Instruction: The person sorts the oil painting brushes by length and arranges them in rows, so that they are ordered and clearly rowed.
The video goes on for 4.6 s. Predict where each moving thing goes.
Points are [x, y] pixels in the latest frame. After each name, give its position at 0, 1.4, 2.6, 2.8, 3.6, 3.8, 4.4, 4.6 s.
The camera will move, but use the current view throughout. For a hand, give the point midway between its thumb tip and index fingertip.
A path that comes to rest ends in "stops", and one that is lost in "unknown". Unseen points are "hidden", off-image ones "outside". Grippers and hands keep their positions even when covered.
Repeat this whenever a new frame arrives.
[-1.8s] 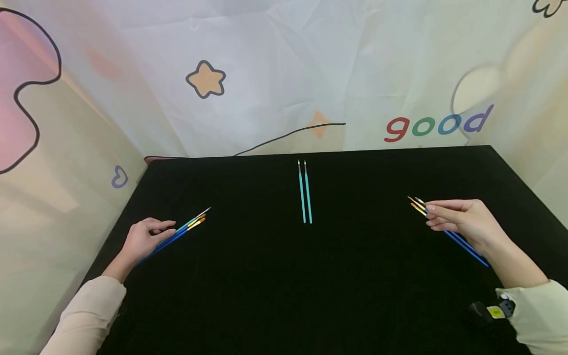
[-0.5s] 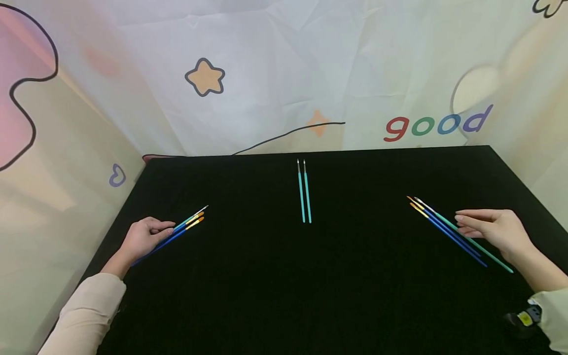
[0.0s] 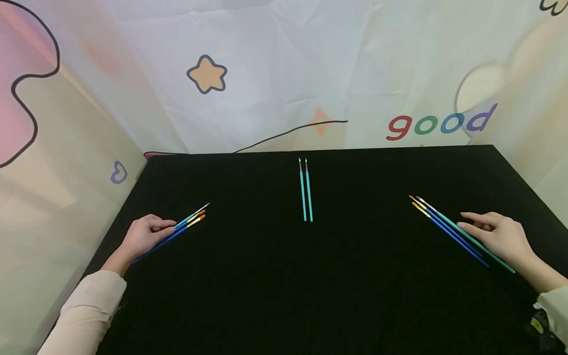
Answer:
thin teal paintbrush: [178, 224] [177, 225] [169, 219] [166, 214] [166, 215] [168, 214] [173, 214] [176, 214]
thick teal paintbrush: [464, 235] [461, 231] [466, 229] [467, 228] [470, 225] [474, 223] [469, 219] [466, 219]
left hand: [186, 224] [186, 226] [181, 218] [183, 214] [184, 209] [185, 206] [189, 205] [190, 205]

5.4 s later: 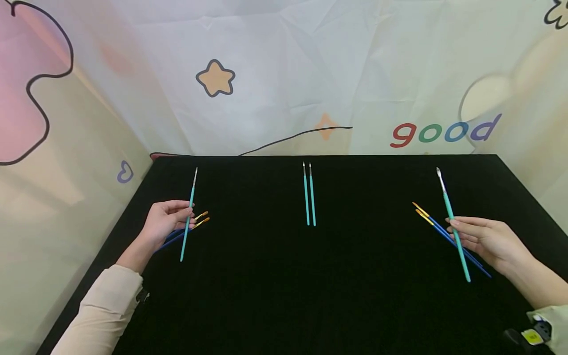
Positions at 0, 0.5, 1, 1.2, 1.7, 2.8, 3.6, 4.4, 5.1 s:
thin teal paintbrush: [189, 214] [197, 214] [212, 209] [218, 206] [227, 202] [254, 194] [271, 190] [273, 188] [284, 188]
thick teal paintbrush: [453, 225] [447, 221] [446, 220] [445, 220] [445, 219] [440, 218] stops
left hand: [202, 206] [210, 206] [223, 201] [229, 199] [237, 194] [261, 187] [277, 183] [278, 181] [289, 182]
right hand: [445, 218] [440, 215] [437, 214] [436, 214] [436, 214] [432, 213] [430, 213] [428, 207] unknown

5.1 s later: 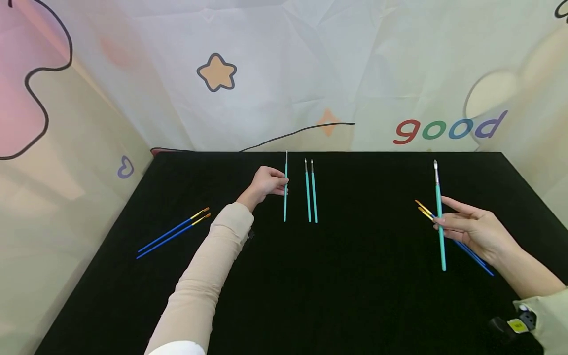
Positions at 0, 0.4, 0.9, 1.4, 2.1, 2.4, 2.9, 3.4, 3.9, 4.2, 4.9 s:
thin teal paintbrush: [286, 185] [293, 185] [296, 186] [297, 186] [297, 189] stops
thick teal paintbrush: [440, 216] [440, 216] [439, 214] [436, 214] [415, 206] [403, 205] [383, 200] [363, 197] [349, 193] [345, 192] [333, 190]
left hand: [291, 179] [297, 177] [300, 181] [301, 180] [301, 184] [301, 185] [302, 184] [303, 190] stops

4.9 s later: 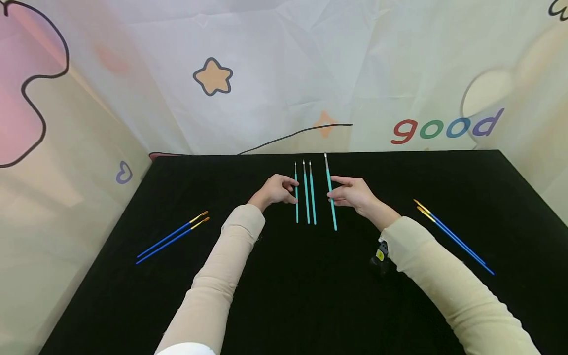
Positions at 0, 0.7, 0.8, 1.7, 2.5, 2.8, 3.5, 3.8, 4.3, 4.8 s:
left hand: [300, 192] [300, 192] [300, 192] [300, 192] [297, 190] [295, 190] [290, 193] [285, 194] [280, 197] [272, 200]
right hand: [330, 184] [326, 183] [325, 183] [324, 187] [325, 189] [328, 189] [338, 188] [341, 190] [348, 190] [356, 194]

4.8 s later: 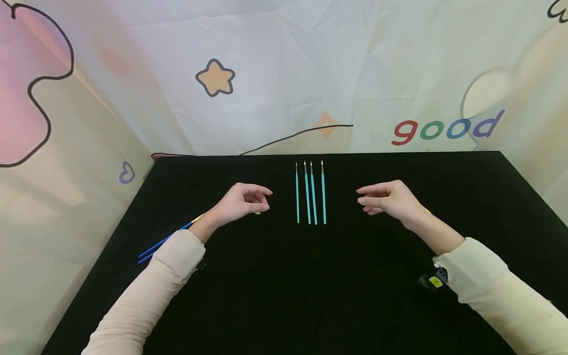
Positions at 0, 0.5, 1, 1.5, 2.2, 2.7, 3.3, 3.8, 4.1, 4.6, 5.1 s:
left hand: [273, 200] [265, 204] [257, 206] [249, 208] [239, 212] [229, 214] [215, 216] [204, 217] [198, 224] [188, 232] [185, 234]
right hand: [356, 194] [366, 197] [372, 200] [382, 201] [396, 205] [408, 206] [428, 207] [434, 211] [435, 213] [438, 221] [441, 223]

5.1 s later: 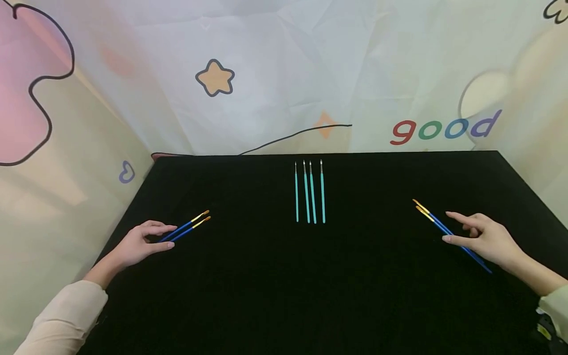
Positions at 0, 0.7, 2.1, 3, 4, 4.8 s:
blue paintbrush with gold ferrule: [174, 239] [174, 239] [175, 238] [176, 238] [175, 234] [179, 228]
blue paintbrush with gold ferrule: [452, 235] [452, 235] [450, 233] [451, 232] [445, 225] [451, 215]
left hand: [185, 233] [184, 235] [189, 236] [189, 235] [187, 232] [192, 223]

